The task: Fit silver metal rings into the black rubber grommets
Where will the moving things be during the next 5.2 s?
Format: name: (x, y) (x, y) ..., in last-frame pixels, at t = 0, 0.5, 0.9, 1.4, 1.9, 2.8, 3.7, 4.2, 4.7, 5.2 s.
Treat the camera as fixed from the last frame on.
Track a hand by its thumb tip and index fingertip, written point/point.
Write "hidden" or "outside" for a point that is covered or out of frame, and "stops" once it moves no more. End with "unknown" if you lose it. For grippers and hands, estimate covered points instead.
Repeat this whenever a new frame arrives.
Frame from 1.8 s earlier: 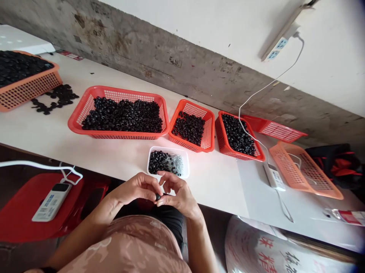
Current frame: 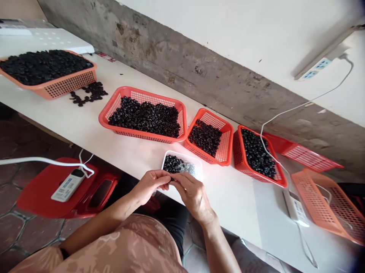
black rubber grommet: (172, 180) (171, 179) (172, 179) (170, 178) (172, 180) hidden hidden hidden (173, 189) (176, 190)
left hand: (172, 177)/(173, 179) (173, 178)/(173, 180) (171, 177)/(173, 174) (171, 179)/(171, 171) (172, 177)/(172, 174) (171, 182)/(171, 184) (175, 182)/(175, 188) (176, 188)/(175, 193) (175, 189)/(176, 194) (176, 187)/(174, 198)
right hand: (174, 181)/(168, 177) (176, 179)/(168, 175) (180, 179)/(174, 176) (174, 180)/(166, 177) (169, 182)/(170, 174) (165, 183)/(166, 176) (166, 183)/(168, 174) (168, 188)/(167, 179) (170, 191)/(168, 181) (172, 193)/(171, 182)

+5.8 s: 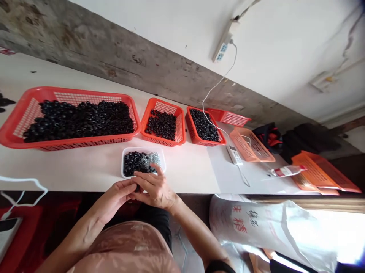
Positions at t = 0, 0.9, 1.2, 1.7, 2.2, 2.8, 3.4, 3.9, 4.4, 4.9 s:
black rubber grommet: (136, 186) (138, 186) (136, 185) (138, 185) (139, 184) (138, 183) (136, 181) (139, 180) (154, 153) hidden
left hand: (139, 185)/(139, 185) (138, 186)/(140, 188) (137, 184)/(140, 184) (140, 189)/(140, 193) (138, 183)/(142, 190) (140, 185)/(137, 184) (140, 183)/(143, 187) (140, 179)/(144, 180) (130, 177)/(132, 175) (128, 180)/(131, 180)
right hand: (131, 194)/(131, 180) (140, 187)/(131, 181) (134, 188)/(130, 177) (136, 191)/(129, 183) (137, 190)/(132, 176) (136, 187)/(132, 176) (135, 188)/(130, 176) (140, 183)/(132, 174) (150, 156)/(151, 144) (158, 149)/(156, 148)

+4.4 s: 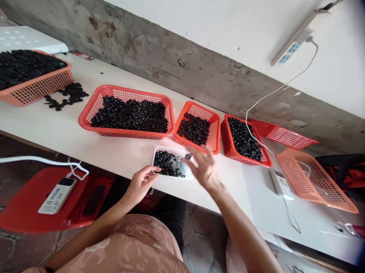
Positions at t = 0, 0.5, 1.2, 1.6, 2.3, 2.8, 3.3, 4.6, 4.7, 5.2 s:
black rubber grommet: hidden hidden hidden hidden (150, 173) hidden hidden (161, 188) (159, 188) (152, 177)
small white plastic tub: (173, 163) (173, 163) (173, 163) (163, 164) (157, 160) stops
left hand: (160, 174)/(161, 172) (157, 175)/(160, 176) (156, 175)/(158, 178) (146, 173)/(148, 177) (149, 174)/(154, 169) (151, 169)/(157, 165) (158, 168)/(160, 164) (158, 188)/(167, 180) (158, 188)/(165, 179) (152, 175)/(152, 174)
right hand: (184, 158)/(186, 147) (190, 152)/(188, 151) (163, 165)/(159, 163) (164, 161)/(163, 158) (158, 167)/(157, 173) (172, 159)/(168, 162) (168, 164)/(165, 165) (161, 188)/(164, 189) (160, 188)/(164, 188) (166, 160)/(165, 161)

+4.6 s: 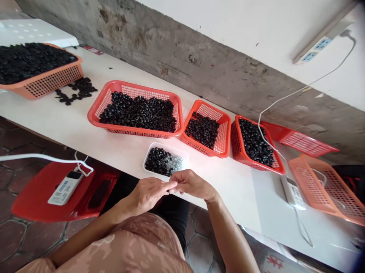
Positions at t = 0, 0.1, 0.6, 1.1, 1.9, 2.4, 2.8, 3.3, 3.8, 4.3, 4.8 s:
black rubber grommet: (169, 190) (167, 189) (160, 177) (161, 176) (164, 175) (164, 177) (164, 177) (163, 177) (164, 176) (166, 178) (167, 181)
left hand: (166, 190)/(176, 182) (165, 189)/(173, 181) (160, 176)/(159, 175) (162, 176)/(161, 174) (165, 175)/(165, 176) (166, 177)/(164, 180) (165, 179)/(165, 180) (164, 180)/(163, 168) (166, 178)/(163, 169) (166, 179)/(165, 181) (167, 181)/(168, 181)
right hand: (168, 190)/(171, 191) (167, 190)/(171, 190) (173, 160)/(172, 161) (172, 162)/(171, 159) (167, 174)/(162, 172) (168, 176)/(161, 174) (169, 175)/(163, 175) (167, 175)/(163, 177) (164, 179)/(165, 175) (159, 180)/(163, 173) (164, 182)/(165, 173)

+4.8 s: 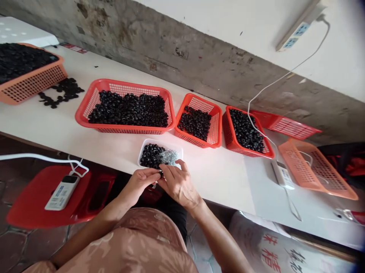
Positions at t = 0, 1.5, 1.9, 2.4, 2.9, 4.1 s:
left hand: (161, 175)/(163, 175) (164, 176)/(165, 181) (163, 176)/(167, 180) (162, 174)/(164, 180) (165, 177)/(167, 183) (146, 164)/(148, 163)
right hand: (158, 176)/(158, 167) (160, 184)/(157, 168) (166, 175)/(159, 173) (158, 179)/(158, 169) (160, 183)/(158, 174) (158, 157)/(156, 155)

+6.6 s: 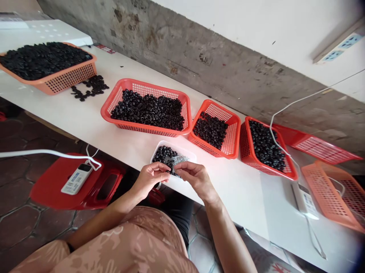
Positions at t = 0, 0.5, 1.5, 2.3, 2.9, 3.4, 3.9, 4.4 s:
tangled silver metal rings: (174, 166) (177, 160) (179, 159) (179, 161) (180, 161) hidden hidden hidden
left hand: (172, 175)/(170, 171) (173, 166)/(175, 164) (174, 164)/(177, 163) (174, 165)/(178, 166) (174, 162)/(179, 159) (172, 172)/(184, 162) (173, 186)/(190, 183) (174, 178)/(174, 176)
right hand: (176, 171)/(174, 167) (178, 168)/(178, 155) (183, 162)/(180, 158) (181, 163)/(177, 171) (187, 162)/(184, 161) (179, 173)/(175, 175) (179, 190)/(180, 192) (185, 161)/(183, 162)

